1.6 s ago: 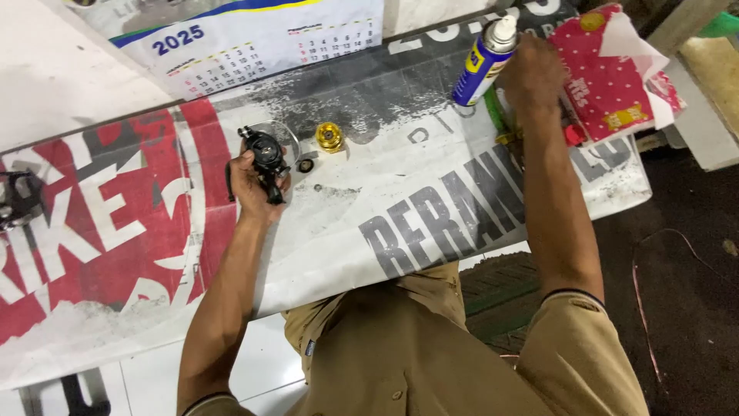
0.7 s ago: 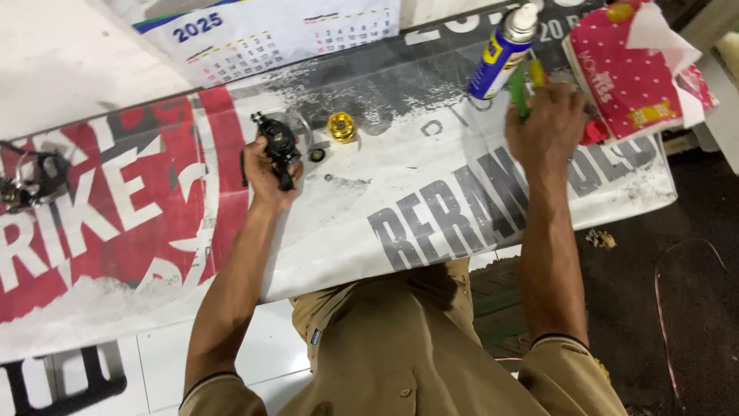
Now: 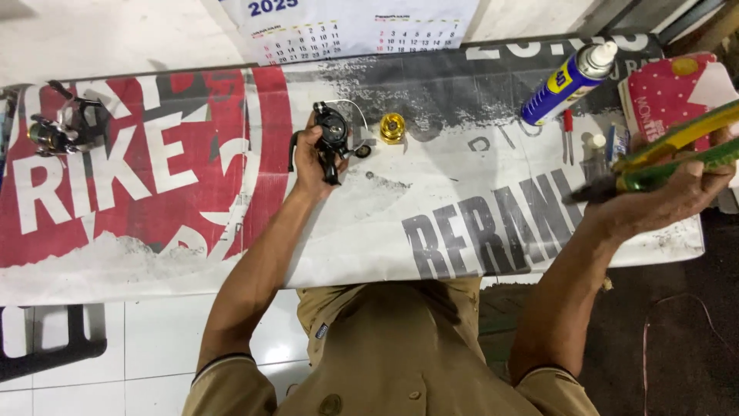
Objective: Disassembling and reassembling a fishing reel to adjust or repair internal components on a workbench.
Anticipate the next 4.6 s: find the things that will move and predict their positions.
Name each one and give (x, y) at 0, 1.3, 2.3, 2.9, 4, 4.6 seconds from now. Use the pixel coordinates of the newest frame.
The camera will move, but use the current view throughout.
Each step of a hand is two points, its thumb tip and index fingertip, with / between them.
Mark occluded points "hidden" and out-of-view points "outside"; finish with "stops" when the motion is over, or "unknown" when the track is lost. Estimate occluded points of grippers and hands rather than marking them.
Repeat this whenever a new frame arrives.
black spinning fishing reel: (331, 134) (316, 139) (309, 138) (312, 144) stops
green and yellow pliers: (658, 165) (389, 110) (368, 132) (374, 140) (368, 147) (365, 140)
left hand: (320, 129)/(333, 119) (304, 137)/(308, 124) (295, 138)/(296, 119) (304, 139)/(307, 122) (303, 140)/(306, 124) (308, 135)/(312, 125)
right hand: (687, 172)/(720, 138) (400, 110)/(388, 77) (372, 140)/(367, 97) (382, 156)/(375, 114) (374, 166)/(372, 140) (375, 159)/(361, 137)

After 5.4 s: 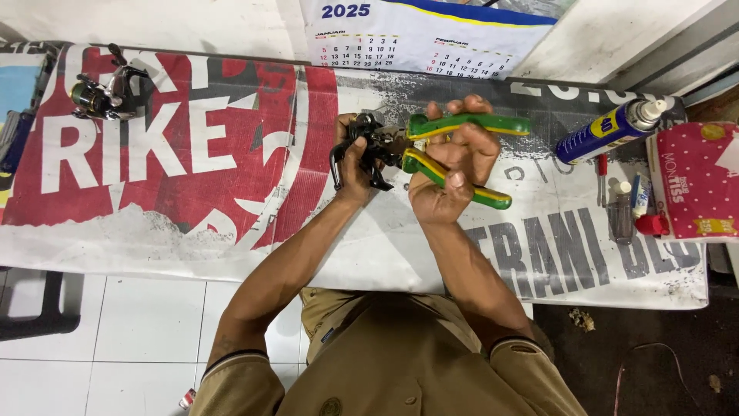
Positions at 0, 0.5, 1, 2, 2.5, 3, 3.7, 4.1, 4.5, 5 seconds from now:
black spinning fishing reel: (369, 142) (364, 141) (368, 146) (371, 145) (357, 130) (354, 131) (360, 136) (372, 140) (367, 133) (372, 131)
green and yellow pliers: (445, 149) (450, 150) (449, 152) (454, 152) (540, 152) (560, 185) (588, 191) (590, 213) stops
left hand: (361, 137)/(361, 125) (357, 142)/(348, 122) (359, 143)/(355, 127) (367, 137)/(367, 129) (342, 125)/(362, 122) (335, 125)/(361, 126) (332, 125)/(373, 130) (348, 130)/(362, 119) (342, 120)/(356, 115) (341, 124)/(366, 119)
right hand: (456, 172)/(466, 128) (477, 167)/(493, 124) (474, 167)/(476, 149) (469, 168)/(473, 153) (499, 168)/(502, 137) (537, 185)/(558, 179) (560, 188)/(592, 172) (435, 183)/(444, 157) (387, 159)/(386, 141) (374, 162)/(372, 150)

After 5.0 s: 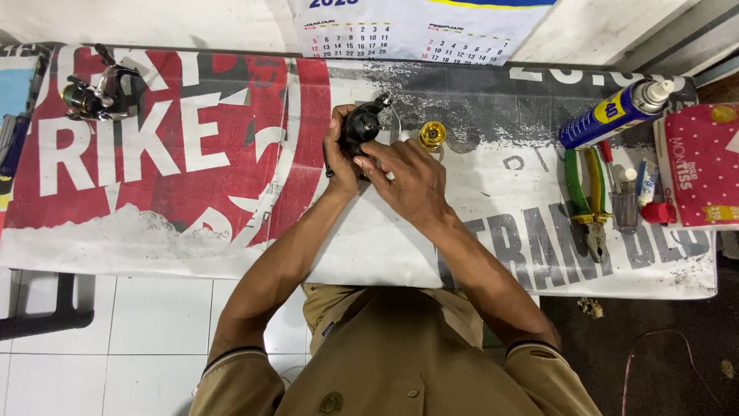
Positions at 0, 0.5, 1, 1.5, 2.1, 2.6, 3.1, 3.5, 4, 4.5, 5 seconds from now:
black spinning fishing reel: (361, 127) (351, 127) (353, 129) (374, 120) (408, 128) (401, 137) (400, 138) (432, 121) (404, 136) (406, 147) (420, 139)
left hand: (331, 120)/(357, 114) (323, 122)/(356, 118) (319, 121)/(358, 115) (332, 103)/(373, 96) (377, 160)/(377, 138) (357, 133)/(364, 142) (349, 128)/(365, 140) (379, 130)/(390, 149) (362, 176)/(350, 154) (361, 117)/(360, 142) (365, 144)/(364, 166)
right hand: (363, 159)/(361, 147) (379, 162)/(377, 153) (357, 191)/(345, 181) (368, 177)/(359, 169) (409, 185)/(398, 181) (397, 194)/(387, 193) (400, 194)/(390, 192) (414, 183)/(406, 179) (405, 193)/(396, 189) (404, 206)/(392, 203) (405, 195)/(395, 192)

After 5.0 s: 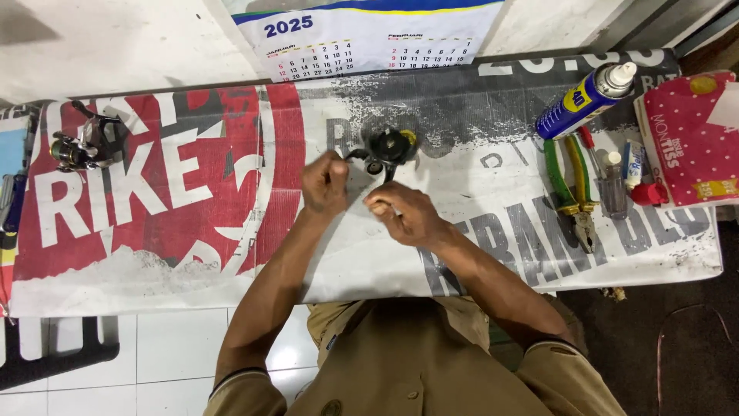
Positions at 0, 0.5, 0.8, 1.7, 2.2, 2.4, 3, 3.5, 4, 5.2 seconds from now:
black spinning fishing reel: (389, 148) (404, 139) (382, 155) (335, 177) (331, 179) (329, 177) (339, 172) (337, 172) (348, 170) (360, 173)
left hand: (338, 159)/(341, 180) (348, 158)/(343, 190) (329, 162)/(342, 184) (297, 157)/(347, 162) (286, 164)/(343, 165) (286, 162)/(343, 163) (288, 173)/(350, 155) (294, 178)/(349, 160) (336, 196)/(352, 156) (331, 147)/(379, 134)
right hand: (378, 206)/(370, 203) (390, 200)/(378, 198) (373, 217)/(361, 214) (350, 207)/(359, 193) (359, 195)/(359, 184) (358, 194)/(357, 183) (359, 192)/(345, 194) (354, 198)/(350, 191) (351, 202)/(360, 190) (393, 152)/(393, 145)

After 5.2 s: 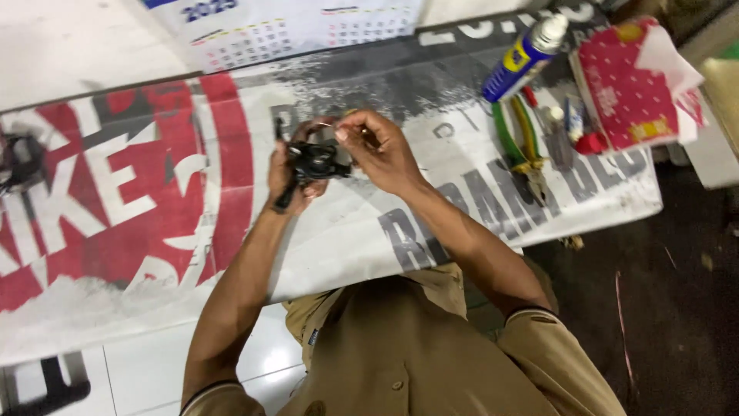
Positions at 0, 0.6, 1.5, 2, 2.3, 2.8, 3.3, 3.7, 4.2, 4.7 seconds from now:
black spinning fishing reel: (312, 161) (294, 153) (291, 159) (291, 169) stops
green and yellow pliers: (522, 150) (515, 135) (396, 135) (358, 163) (328, 162) (316, 168) (333, 169) (337, 168) (334, 167) (329, 174)
left hand: (274, 136)/(326, 118) (263, 142)/(318, 133) (266, 161)/(294, 139) (268, 170)/(288, 152) (270, 170)/(291, 147) (262, 170)/(289, 146) (265, 172)/(297, 148) stops
right hand: (342, 135)/(342, 127) (494, 140)/(518, 130) (452, 113)/(414, 80) (387, 155)/(388, 131) (356, 162)/(351, 130) (338, 178)/(344, 151) (355, 189)/(361, 163) (364, 183)/(369, 165) (355, 186)/(360, 167) (349, 200)/(349, 159)

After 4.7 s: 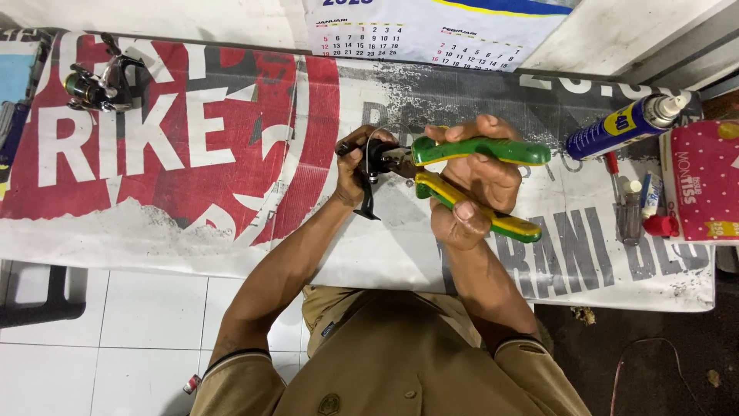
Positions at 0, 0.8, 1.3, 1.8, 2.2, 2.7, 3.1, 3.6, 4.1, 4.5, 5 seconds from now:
black spinning fishing reel: (375, 159) (373, 161) (371, 160) (371, 159) (371, 157) (372, 157) (374, 155) (376, 145) (378, 147) (373, 145) (356, 127)
green and yellow pliers: (460, 176) (459, 175) (463, 183) (457, 180) (454, 178) (451, 175) (451, 171) (559, 157) (576, 185) (611, 186) (617, 212)
left hand: (358, 151)/(388, 141) (352, 152)/(382, 141) (352, 160)/(374, 138) (352, 151)/(382, 138) (358, 144)/(388, 141) (366, 142)/(400, 141) (368, 138)/(400, 138) (357, 129)/(386, 130) (363, 132)/(383, 134) (358, 130)/(381, 134) (334, 120)/(367, 95)
right hand: (462, 205)/(474, 167) (469, 198)/(473, 173) (479, 201)/(498, 174) (468, 199)/(483, 179) (462, 199)/(464, 179) (453, 197)/(453, 174) (449, 195)/(461, 163) (490, 197)/(495, 149) (546, 181)/(560, 168) (573, 181)/(614, 156) (446, 201)/(459, 171)

